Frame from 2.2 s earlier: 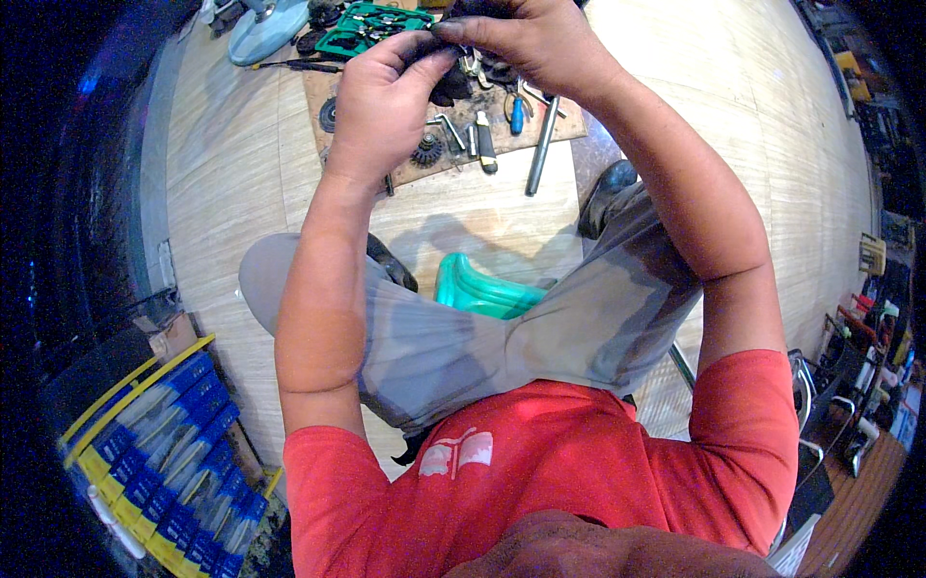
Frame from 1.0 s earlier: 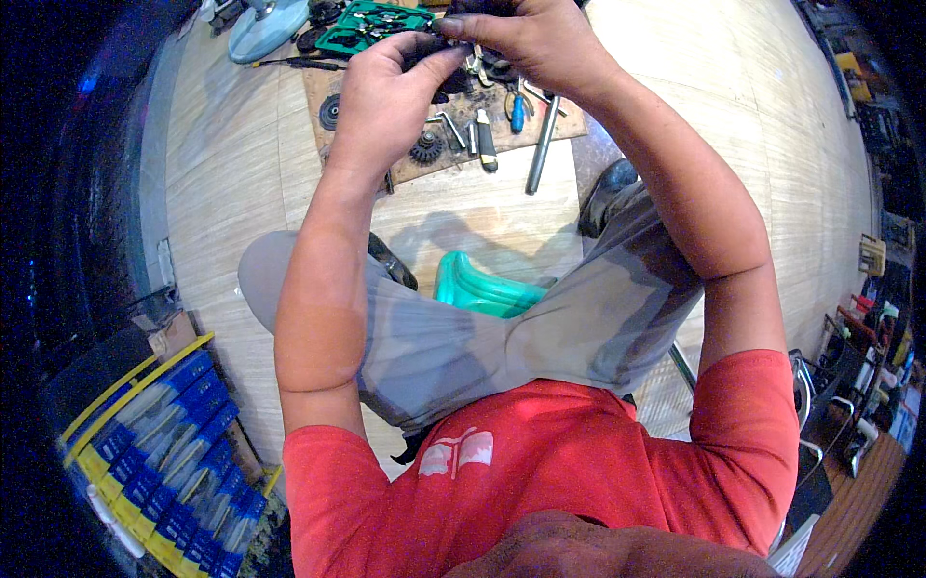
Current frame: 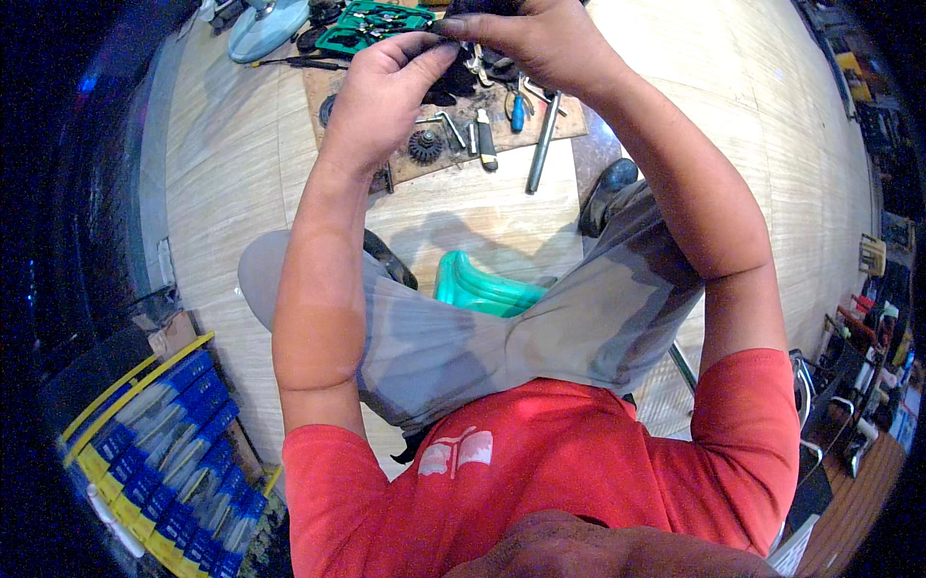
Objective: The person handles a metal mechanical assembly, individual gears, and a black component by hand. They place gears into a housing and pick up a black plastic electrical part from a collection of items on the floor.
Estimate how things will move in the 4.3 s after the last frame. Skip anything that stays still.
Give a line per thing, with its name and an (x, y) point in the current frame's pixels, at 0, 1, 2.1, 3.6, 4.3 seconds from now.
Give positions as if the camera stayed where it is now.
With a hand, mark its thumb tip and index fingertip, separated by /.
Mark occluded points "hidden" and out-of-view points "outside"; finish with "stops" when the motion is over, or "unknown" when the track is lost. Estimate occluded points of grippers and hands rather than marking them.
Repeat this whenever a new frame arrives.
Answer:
left hand: (451, 45)/(463, 46) (427, 76)/(427, 74) (438, 74)/(434, 67) (434, 63)/(431, 48) (431, 62)/(428, 50)
right hand: (449, 22)/(446, 21) (470, 62)/(470, 56) (478, 61)/(486, 55) (463, 64)/(472, 55) (460, 51)/(464, 48)

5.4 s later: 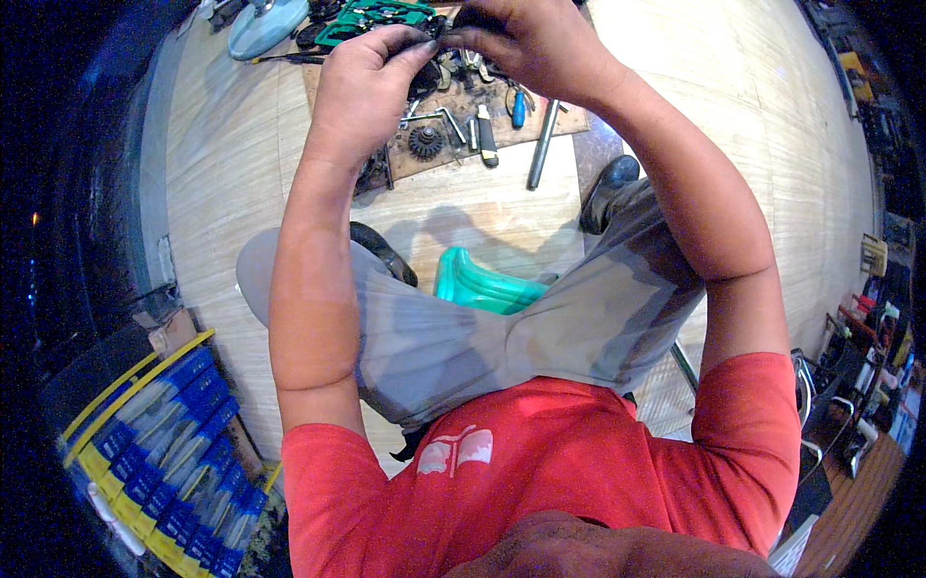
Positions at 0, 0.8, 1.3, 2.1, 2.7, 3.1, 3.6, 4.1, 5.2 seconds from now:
short thin wire: (438, 40) (441, 40) (433, 39) (435, 39) (439, 42) (442, 40) (440, 41) (444, 45) (461, 53)
left hand: (431, 47)/(431, 40) (433, 43)/(437, 45) (418, 51)/(419, 38) (408, 50)/(408, 40) (405, 50)/(407, 40) (412, 50)/(410, 47) (409, 51)/(405, 47) (408, 53)/(408, 46) (434, 58)/(433, 59)
right hand: (460, 36)/(473, 24) (466, 32)/(475, 22) (446, 33)/(454, 48) (453, 49)/(463, 35) (471, 53)/(480, 32) (477, 44)/(493, 29) (485, 45)/(489, 39) (481, 56)/(491, 46) (485, 60)/(479, 48)

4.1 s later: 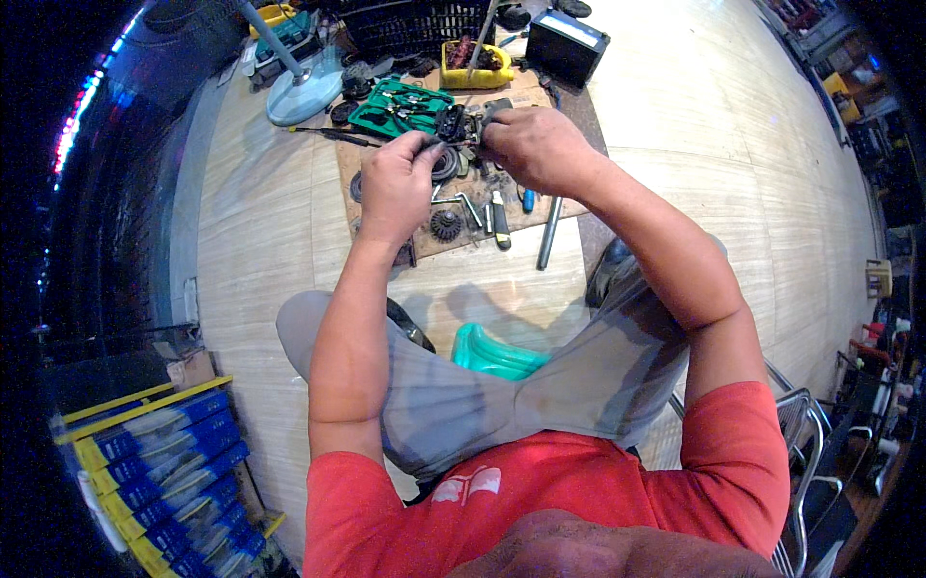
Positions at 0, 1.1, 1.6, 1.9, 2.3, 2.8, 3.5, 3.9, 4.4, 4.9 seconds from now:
short thin wire: (463, 143) (476, 150) (472, 157) (471, 151) (469, 144) (468, 146) (458, 159) (490, 112) (492, 107) (462, 99)
left hand: (435, 149)/(435, 143) (455, 155)/(454, 154) (459, 161)/(452, 164) (459, 155)/(451, 160) (461, 152)/(453, 160) (447, 144)/(442, 156) (424, 161)/(428, 166) (386, 155)/(371, 143) (342, 189)/(333, 165) (335, 244)/(329, 193)
right hand: (492, 153)/(500, 143) (494, 156)/(490, 146) (486, 169)/(490, 157) (492, 161)/(491, 149) (497, 153)/(496, 147) (496, 150)/(500, 137) (501, 160)/(504, 152) (507, 128)/(517, 127) (497, 117)/(502, 123) (455, 102)/(463, 108)

